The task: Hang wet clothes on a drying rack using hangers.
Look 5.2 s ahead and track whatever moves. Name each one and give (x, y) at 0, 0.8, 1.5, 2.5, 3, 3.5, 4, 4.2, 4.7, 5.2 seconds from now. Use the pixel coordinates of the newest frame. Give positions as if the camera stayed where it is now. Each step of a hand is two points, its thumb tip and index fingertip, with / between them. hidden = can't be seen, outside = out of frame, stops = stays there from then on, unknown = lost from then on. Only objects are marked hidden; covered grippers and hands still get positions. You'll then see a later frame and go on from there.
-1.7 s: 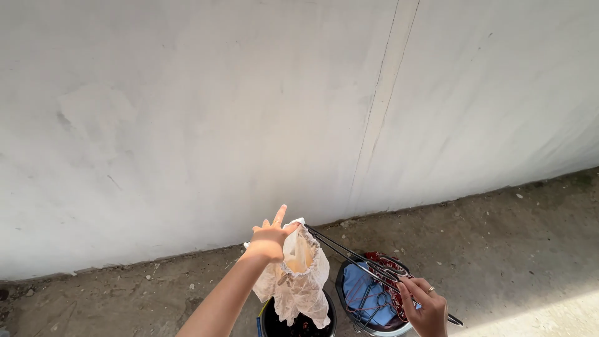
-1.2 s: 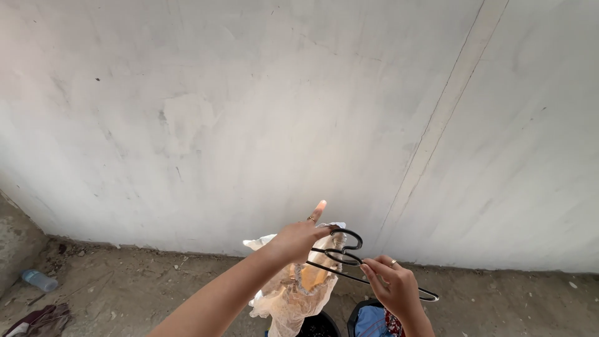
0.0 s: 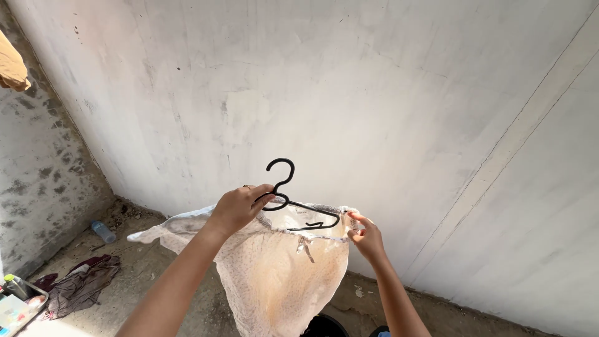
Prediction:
white floral blouse: (279, 276) (296, 252) (253, 239) (136, 185) (67, 164) outside outside outside outside outside
black plastic hanger: (275, 203) (251, 175) (208, 142) (43, 73) outside outside outside outside outside outside
left hand: (274, 198)/(271, 193) (246, 168)/(240, 170) (159, 171)/(138, 157) outside outside outside outside outside outside outside
right hand: (349, 231)/(350, 213) (341, 178)/(342, 158) (289, 145)/(285, 136) (152, 57)/(145, 52) (48, 48)/(37, 26) outside outside outside outside outside

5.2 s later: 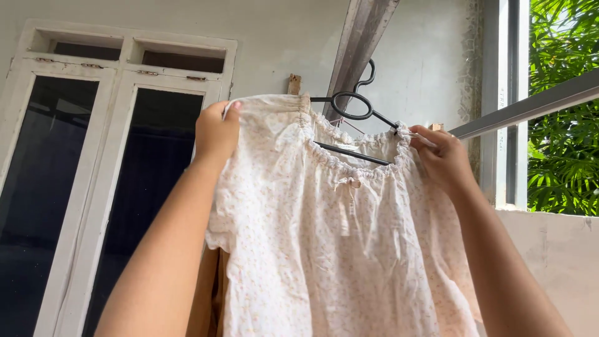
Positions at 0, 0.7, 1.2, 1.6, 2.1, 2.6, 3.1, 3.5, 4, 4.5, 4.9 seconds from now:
white floral blouse: (337, 234) (358, 246) (347, 267) (347, 267) hidden hidden hidden hidden hidden hidden hidden
black plastic hanger: (352, 107) (348, 114) (326, 127) (326, 127) hidden hidden hidden hidden hidden hidden hidden
left hand: (235, 102)/(235, 108) (243, 154)/(236, 157) (301, 186)/(290, 156) outside/(436, 295) unknown
right hand: (420, 145)/(410, 132) (420, 128)/(416, 120) (419, 167)/(421, 146) outside/(483, 313) unknown

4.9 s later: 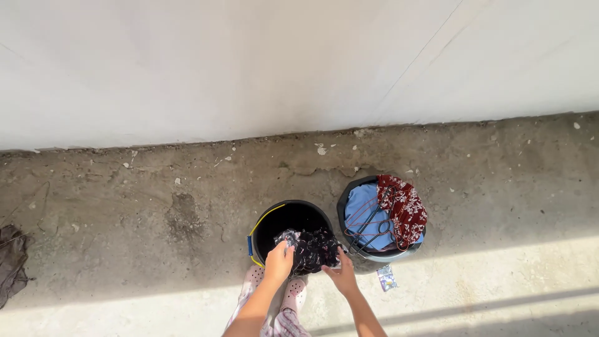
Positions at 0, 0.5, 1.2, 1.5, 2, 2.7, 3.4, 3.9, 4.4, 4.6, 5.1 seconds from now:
black floral top: (311, 251) (333, 240) outside (461, 313) (477, 269) (406, 265) (364, 270) (338, 223) (324, 221) (321, 223) (317, 227)
left hand: (293, 247)/(289, 243) (327, 227)/(333, 227) outside outside (303, 274)/(264, 194) unknown
right hand: (322, 268)/(338, 247) (333, 261)/(336, 255) outside outside outside outside (488, 226)/(471, 199) (369, 237)/(368, 231) (364, 232)/(365, 229) (360, 226)/(359, 226) (357, 226)/(356, 226)

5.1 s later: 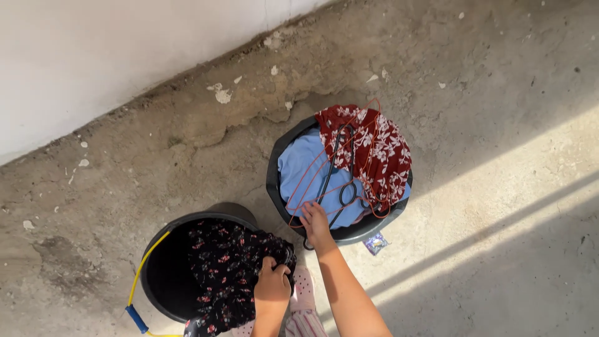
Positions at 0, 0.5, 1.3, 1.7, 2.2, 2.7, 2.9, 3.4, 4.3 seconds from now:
black floral top: (234, 271) (230, 275) outside hidden hidden hidden hidden hidden hidden
red wire hanger: (335, 164) (342, 180) outside outside hidden hidden hidden hidden hidden
left hand: (282, 272)/(285, 270) (260, 294)/(262, 293) outside unknown
right hand: (312, 208)/(313, 202) (312, 226)/(316, 218) outside unknown

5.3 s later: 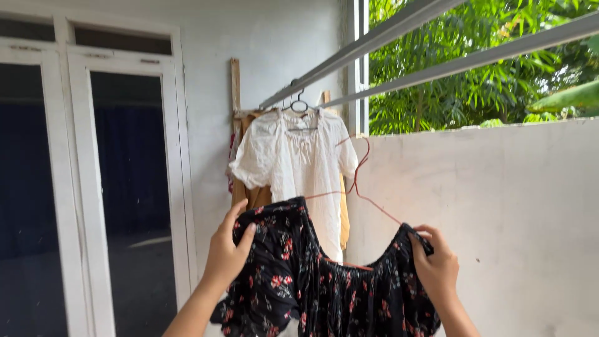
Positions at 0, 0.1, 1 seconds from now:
black floral top: (332, 300) (326, 275) (316, 175)
red wire hanger: (352, 211) (347, 203) (313, 112)
left hand: (253, 224)/(246, 203) (261, 218)/(253, 194) (263, 128)/(255, 110)
right hand: (413, 238)/(418, 230) (405, 227)/(411, 218) (343, 128)/(345, 125)

